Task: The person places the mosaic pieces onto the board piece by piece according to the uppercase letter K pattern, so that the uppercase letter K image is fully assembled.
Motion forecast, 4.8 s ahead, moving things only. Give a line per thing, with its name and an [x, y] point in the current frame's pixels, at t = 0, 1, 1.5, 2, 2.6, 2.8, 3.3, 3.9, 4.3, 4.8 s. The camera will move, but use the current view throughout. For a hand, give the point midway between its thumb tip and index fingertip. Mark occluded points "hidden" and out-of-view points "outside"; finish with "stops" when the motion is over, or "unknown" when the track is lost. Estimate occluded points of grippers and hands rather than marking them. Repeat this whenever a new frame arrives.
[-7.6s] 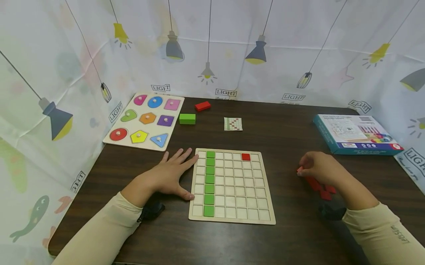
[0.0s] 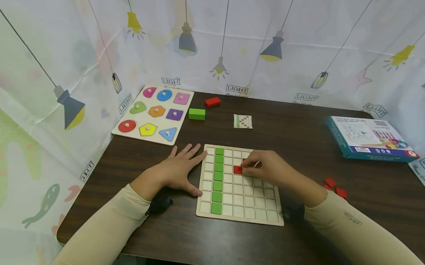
red square mosaic tile: [330, 183] [330, 183] [329, 181] [318, 179] [258, 172] [240, 175] [228, 177] stops
right hand: [249, 169] [332, 176] [333, 178] [321, 176] [265, 170] [247, 172] [235, 174] [234, 176] [235, 176] [270, 171]

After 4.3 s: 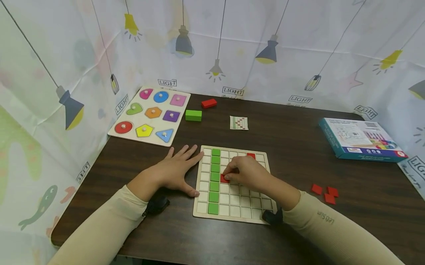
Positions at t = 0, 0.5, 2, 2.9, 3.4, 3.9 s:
red square mosaic tile: [317, 189] hidden [318, 186] [272, 181] [249, 183] [237, 187]
right hand: [231, 176] [266, 171] [319, 186] [280, 179] [256, 181] [244, 184]

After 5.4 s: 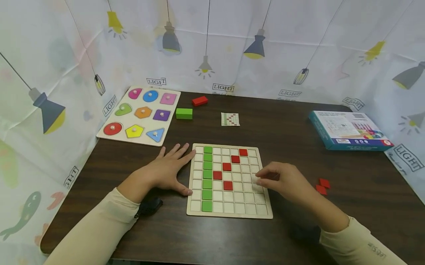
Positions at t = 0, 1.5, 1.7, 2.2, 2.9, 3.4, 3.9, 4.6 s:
red square mosaic tile: [321, 190] [318, 186] [314, 187] [277, 186] [241, 195] stops
right hand: [263, 179] [321, 186] [318, 185] [284, 183] [249, 193] [246, 196] [268, 185] [316, 175]

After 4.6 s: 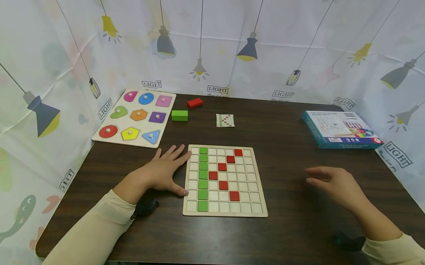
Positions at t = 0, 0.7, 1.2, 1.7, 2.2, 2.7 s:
red square mosaic tile: [316, 177] [318, 177] [319, 178] [303, 174] [265, 182] hidden
right hand: [309, 173] [318, 176] [317, 177] [306, 173] [272, 180] unknown

